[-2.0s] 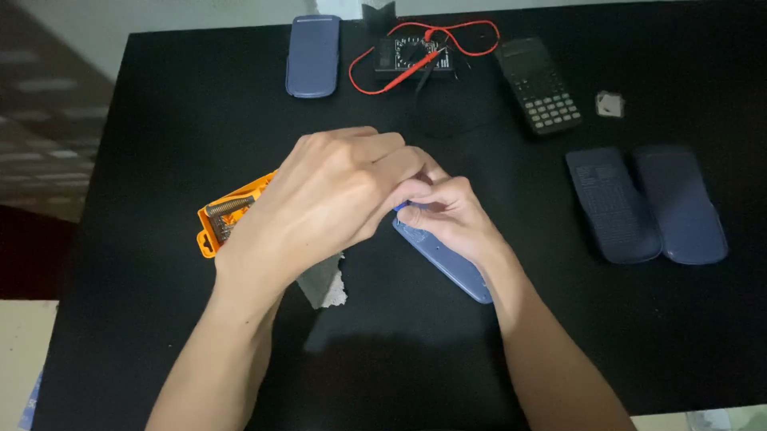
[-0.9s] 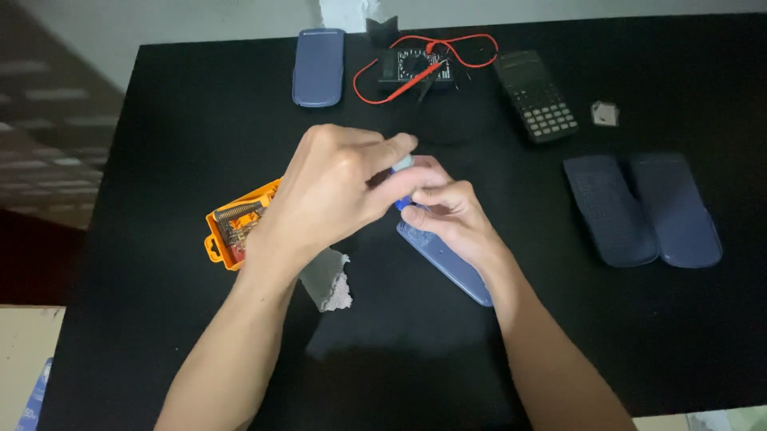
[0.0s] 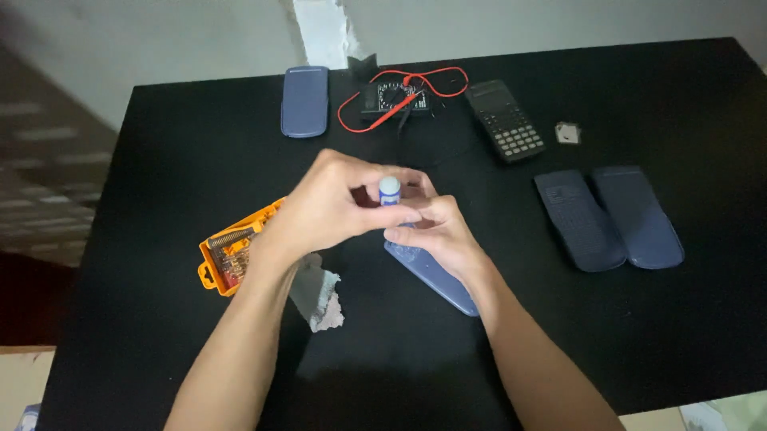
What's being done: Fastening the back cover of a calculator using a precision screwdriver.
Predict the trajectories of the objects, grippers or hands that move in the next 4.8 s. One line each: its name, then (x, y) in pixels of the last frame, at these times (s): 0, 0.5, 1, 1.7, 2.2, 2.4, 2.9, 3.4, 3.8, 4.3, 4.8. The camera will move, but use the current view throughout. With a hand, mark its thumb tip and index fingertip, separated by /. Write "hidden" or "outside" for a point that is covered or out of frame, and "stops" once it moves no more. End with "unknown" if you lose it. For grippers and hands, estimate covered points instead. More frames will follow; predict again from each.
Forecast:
blue and grey precision screwdriver: (389, 201) (234, 113) (229, 113) (212, 114) (237, 119) (242, 119) (240, 118) (293, 98) (347, 126) stops
blue calculator with screwed back cover: (431, 268) (429, 261) (388, 259) (396, 258) stops
left hand: (423, 219)/(431, 192) (224, 76)/(229, 91) (222, 80)/(230, 97) (202, 82)/(211, 106) (233, 91)/(236, 119) (248, 95)/(248, 122) (252, 97)/(247, 120) (275, 107)/(263, 91) (342, 141)/(333, 121) (342, 142)/(332, 121) (334, 136)/(330, 124)
right hand: (386, 236)/(380, 211) (411, 295)/(415, 212) (390, 291)/(358, 250) (359, 199)/(361, 200) (362, 211)/(374, 210) (368, 209)/(375, 210) (362, 221)/(369, 205) (407, 102)/(405, 102) (418, 98)/(415, 96) stops

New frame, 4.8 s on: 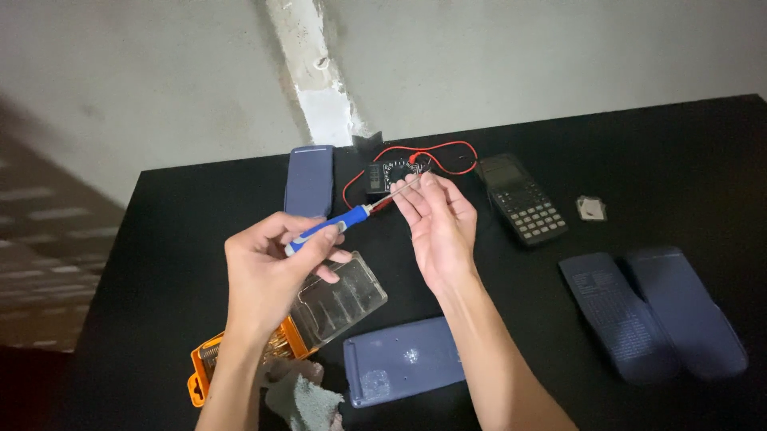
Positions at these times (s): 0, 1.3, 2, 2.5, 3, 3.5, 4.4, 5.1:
blue and grey precision screwdriver: (349, 219) (342, 216) (290, 195) (266, 193) (279, 221) (353, 215) (374, 222) (376, 222)
blue calculator with screwed back cover: (409, 359) (409, 359) (409, 359) (395, 320) (395, 288) stops
left hand: (336, 235)/(331, 220) (319, 224)/(321, 218) (257, 199)/(266, 202) (229, 198)/(241, 199) (259, 195)/(240, 190) (370, 202)/(343, 187) (391, 212)/(366, 191) (393, 216)/(374, 193)
right hand: (425, 177)/(419, 173) (425, 178)/(420, 170) (404, 272)/(402, 246) (408, 359)/(382, 286) (412, 251)/(401, 219) (376, 249)/(376, 249) (379, 258)/(379, 256) (380, 258)/(377, 256)

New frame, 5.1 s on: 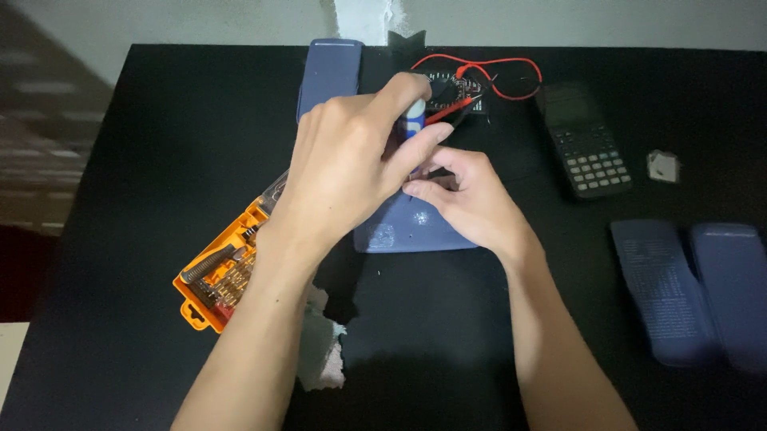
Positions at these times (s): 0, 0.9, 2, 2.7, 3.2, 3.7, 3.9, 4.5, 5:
blue and grey precision screwdriver: (413, 136) (414, 146) (421, 150) stops
left hand: (443, 128)/(422, 95) (455, 135)/(430, 112) (458, 123)/(435, 118) (447, 115)/(427, 116) (423, 124)/(449, 116) (446, 119)/(443, 119) (437, 123)/(447, 120) (449, 123)/(443, 115) (446, 135)/(445, 80)
right hand: (408, 183)/(404, 181) (408, 182)/(409, 182) (421, 172)/(413, 147) (416, 170)/(413, 144) (417, 168)/(410, 156) (424, 168)/(413, 137) (418, 169)/(405, 140) (421, 170)/(410, 144) (420, 170)/(412, 149)

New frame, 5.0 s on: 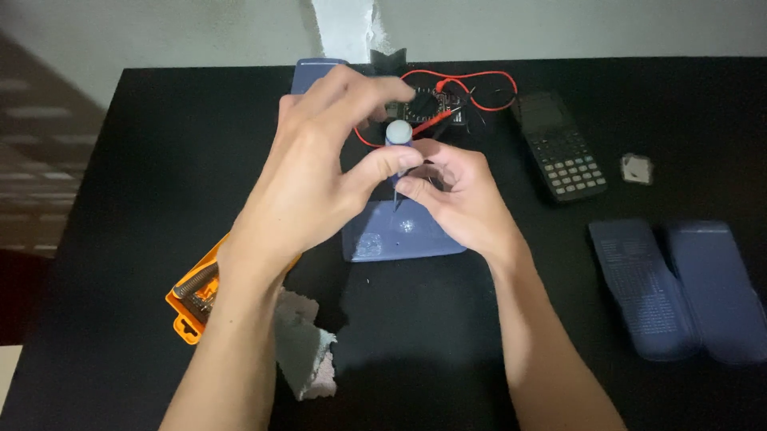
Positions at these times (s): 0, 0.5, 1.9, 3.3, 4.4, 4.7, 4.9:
left hand: (415, 150)/(412, 100) (412, 146)/(414, 135) (424, 140)/(395, 127) (373, 147)/(414, 140) (417, 142)/(401, 128) (414, 141)/(416, 145) (404, 142)/(424, 143)

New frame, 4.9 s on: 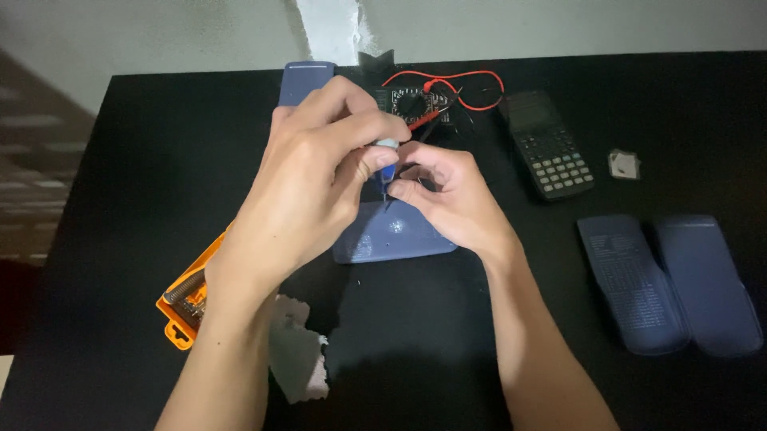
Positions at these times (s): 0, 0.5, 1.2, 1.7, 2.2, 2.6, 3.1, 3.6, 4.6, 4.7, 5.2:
left hand: (388, 143)/(408, 144) (385, 138)/(393, 133) (376, 144)/(389, 135) (396, 149)/(413, 126) (382, 141)/(391, 134) (419, 147)/(374, 137) (390, 138)/(384, 135) (384, 141)/(370, 140) (375, 146)/(386, 131) (366, 148)/(388, 136) (412, 147)/(373, 126)

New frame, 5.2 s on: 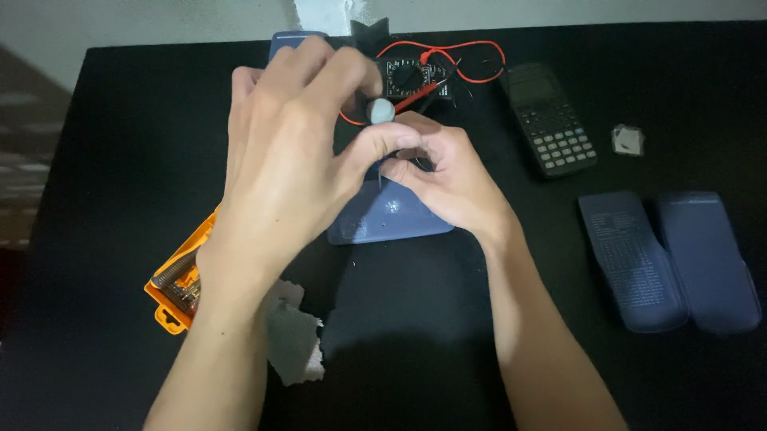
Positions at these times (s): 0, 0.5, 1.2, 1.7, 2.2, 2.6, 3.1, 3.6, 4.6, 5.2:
left hand: (408, 117)/(365, 94) (368, 111)/(393, 104) (383, 102)/(392, 99) (406, 118)/(365, 85) (382, 109)/(384, 100) (398, 125)/(375, 90) (392, 118)/(379, 101) (377, 114)/(390, 90) (401, 108)/(392, 108) (393, 102)/(385, 109)
right hand: (380, 165)/(375, 150) (385, 161)/(368, 137) (381, 164)/(370, 144) (383, 160)/(368, 140) (384, 160)/(368, 142) (385, 160)/(372, 142) (382, 164)/(375, 154) (381, 162)/(383, 177) (385, 165)/(383, 176) (379, 172)/(388, 183)

